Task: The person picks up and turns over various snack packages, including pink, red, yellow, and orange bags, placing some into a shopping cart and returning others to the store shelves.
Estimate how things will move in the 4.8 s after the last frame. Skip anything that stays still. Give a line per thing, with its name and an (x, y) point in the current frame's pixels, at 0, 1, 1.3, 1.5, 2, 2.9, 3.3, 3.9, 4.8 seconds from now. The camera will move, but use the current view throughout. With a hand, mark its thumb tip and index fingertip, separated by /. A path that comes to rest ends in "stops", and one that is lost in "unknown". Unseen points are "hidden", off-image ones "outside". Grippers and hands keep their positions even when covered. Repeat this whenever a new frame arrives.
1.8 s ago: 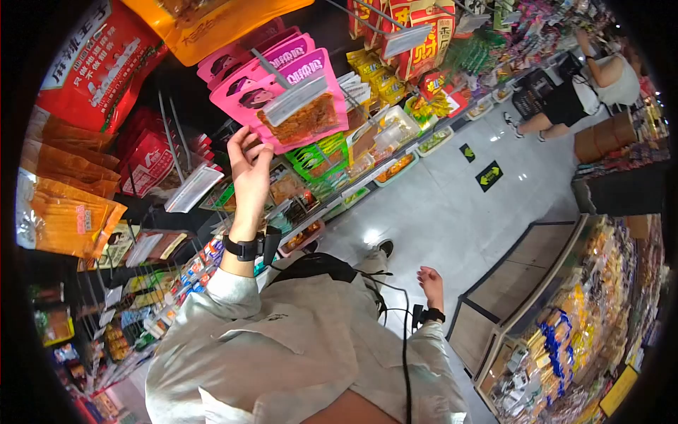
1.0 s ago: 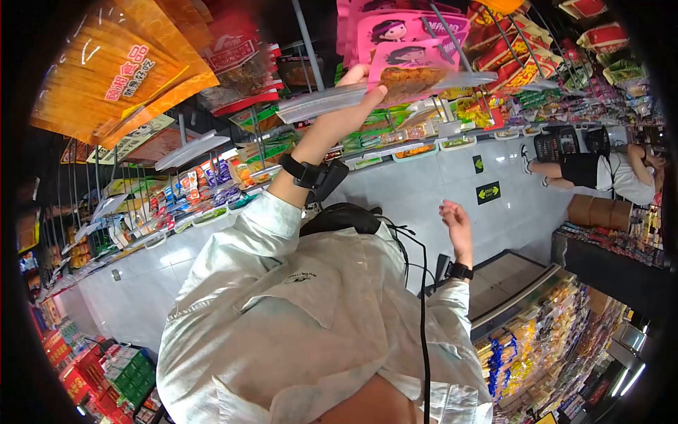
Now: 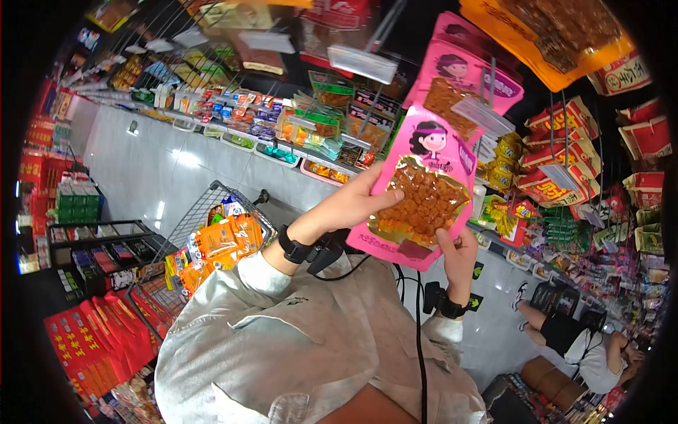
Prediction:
pink snack packet: (420, 191) (284, 233) (278, 239) (277, 234) (238, 241) (238, 232) stops
pink snack packet: (461, 93) (461, 93) (461, 93) (461, 93) (461, 93) (461, 93) (461, 93) (461, 93) (467, 109)
left hand: (401, 193)/(405, 168) (198, 279)/(198, 266) (200, 284)/(199, 272) (198, 279)/(198, 267) (175, 291)/(172, 279) (254, 273)/(259, 265) (328, 278)/(334, 270) (377, 249)/(380, 242) (424, 133)/(419, 121)
right hand: (439, 231)/(438, 220) (229, 268)/(235, 265) (231, 271)/(238, 269) (234, 271)/(244, 268) (222, 279)/(221, 269) (333, 301)/(336, 290) (403, 295)/(403, 283) (454, 259)/(453, 248) (471, 159)/(476, 145)

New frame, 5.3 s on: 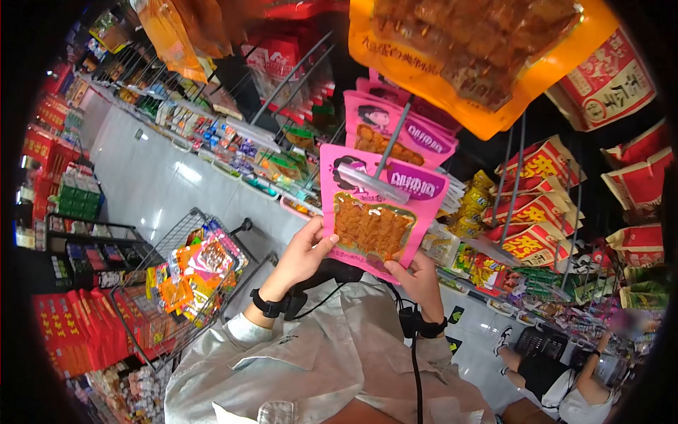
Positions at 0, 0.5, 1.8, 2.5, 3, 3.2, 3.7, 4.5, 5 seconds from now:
pink snack packet: (376, 215) (355, 227) (317, 296) (304, 300) (225, 270) (199, 266) stops
left hand: (337, 237)/(340, 222) (312, 269)/(313, 259) (248, 358)/(249, 347) (232, 372)/(228, 357) (156, 338)/(147, 324) (155, 337)/(152, 325) (174, 340)/(178, 332) (242, 362)/(246, 351) (285, 315)/(293, 305)
right hand: (389, 264)/(392, 259) (372, 283)/(374, 273) (289, 375)/(291, 366) (267, 374)/(268, 361) (177, 343)/(174, 329) (175, 347)/(172, 337) (197, 369)/(200, 359) (277, 376)/(279, 362) (320, 339)/(325, 325)

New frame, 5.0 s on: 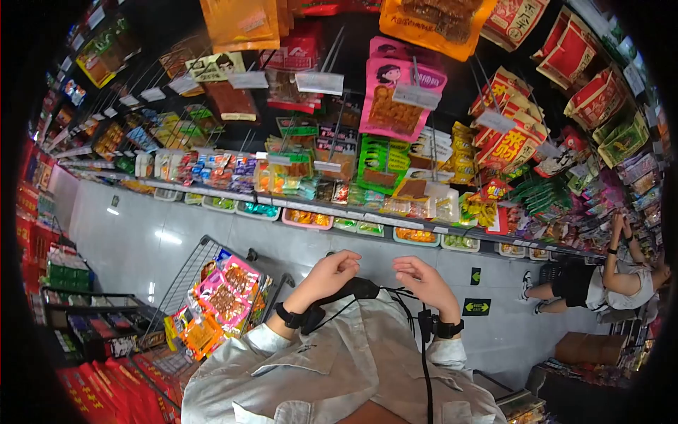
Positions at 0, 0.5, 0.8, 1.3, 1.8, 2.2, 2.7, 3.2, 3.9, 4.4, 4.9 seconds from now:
pink snack packet: (400, 101) (400, 101) (400, 101) (405, 112) (412, 145) (413, 153) (413, 185) (434, 221) (383, 262) (281, 294) (250, 295)
left hand: (356, 269)/(359, 258) (355, 200)/(358, 194) (362, 159)/(358, 146) (375, 128)/(368, 116) (376, 157)/(373, 152) (367, 163)/(361, 160) (361, 183)/(360, 175) (383, 238)/(383, 229) (332, 331)/(333, 323) (232, 379)/(218, 362) (206, 368)/(196, 356)
right hand: (398, 276)/(396, 262) (412, 193)/(411, 178) (420, 156)/(428, 135) (424, 140)/(427, 126) (418, 175)/(418, 164) (413, 187)/(413, 176) (408, 216)/(409, 206) (438, 248)/(437, 242) (381, 285)/(377, 279) (262, 353)/(260, 344) (213, 340)/(209, 329)

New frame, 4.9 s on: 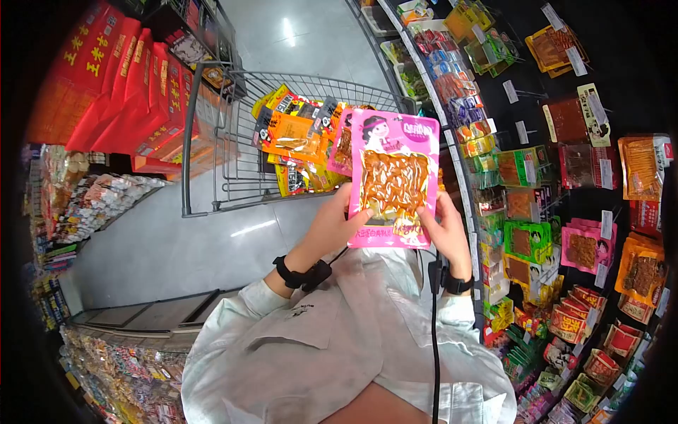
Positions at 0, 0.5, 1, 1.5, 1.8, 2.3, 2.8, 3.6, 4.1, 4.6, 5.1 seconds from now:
pink snack packet: (393, 180) (350, 146) (355, 148) stops
pink snack packet: (586, 250) (586, 250) (586, 250) (586, 250) (586, 250) (586, 250) (586, 250) (586, 250) (572, 255) (567, 269) (539, 288)
left hand: (368, 214)/(365, 188) (361, 181)/(355, 151) (371, 244)/(375, 233) (408, 279)/(412, 268) (453, 321)/(457, 311) (473, 348)/(477, 342) (514, 299)/(516, 295) (572, 239)/(578, 228) (573, 248)/(575, 238) (577, 263)/(580, 255) (554, 277)/(556, 268)
right hand: (419, 209)/(423, 196) (430, 179)/(429, 164) (424, 252)/(425, 239) (445, 301)/(448, 290) (472, 328)/(476, 319) (486, 340)/(489, 334) (522, 310)/(526, 305) (571, 278)/(577, 277) (570, 274)/(573, 273) (567, 288)/(570, 288) (541, 307)/(549, 302)

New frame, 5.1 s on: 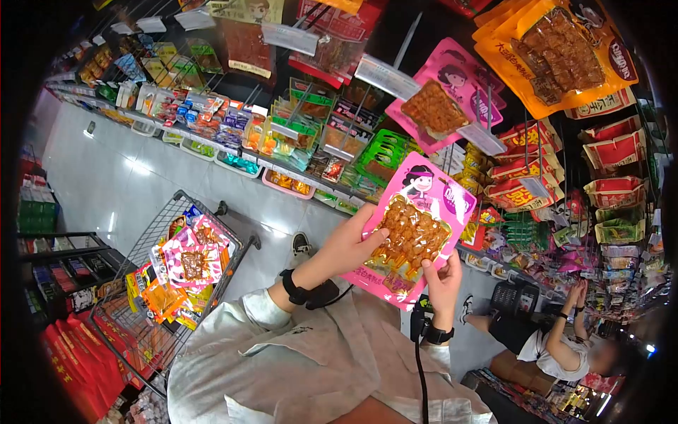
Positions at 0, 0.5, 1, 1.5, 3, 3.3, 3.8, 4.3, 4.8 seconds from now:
pink snack packet: (412, 230) (408, 249) (351, 282) (287, 286) (186, 260) stops
left hand: (387, 232)/(385, 214) (389, 283)/(384, 261) (337, 347)/(324, 319) (242, 371)/(228, 348) (293, 341)/(292, 325) (331, 336)/(331, 320) (375, 313)/(377, 301) (387, 228)/(389, 216) (402, 141)/(398, 111)
right hand: (423, 263)/(434, 243) (418, 300)/(434, 279) (377, 329)/(383, 313) (278, 358)/(278, 331) (345, 316)/(344, 309) (372, 305)/(370, 298) (411, 305)/(412, 298) (429, 238)/(429, 230) (452, 164)/(467, 149)

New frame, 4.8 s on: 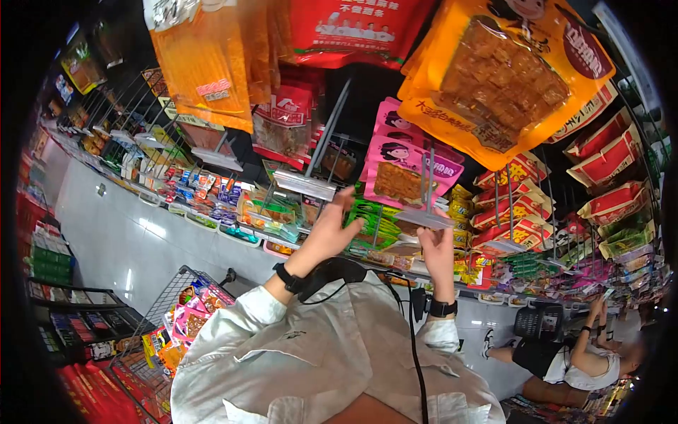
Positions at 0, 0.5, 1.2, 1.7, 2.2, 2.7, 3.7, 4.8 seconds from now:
pink snack packet: (408, 177) (401, 181) (407, 227) (409, 247) (395, 291) (340, 342) (165, 365) (203, 363)
left hand: (359, 221)/(351, 190) (376, 196)/(372, 183) (371, 233)/(374, 217) (369, 251)/(375, 231) (373, 311)/(368, 289) (336, 361)/(319, 338) (174, 379)/(165, 366) (271, 368)/(273, 357)
right hand: (419, 230)/(435, 210) (427, 206)/(445, 181) (414, 267)/(415, 258) (412, 289)/(415, 277) (416, 314)/(414, 304) (369, 338)/(366, 328) (196, 359)/(185, 344) (317, 361)/(314, 349)

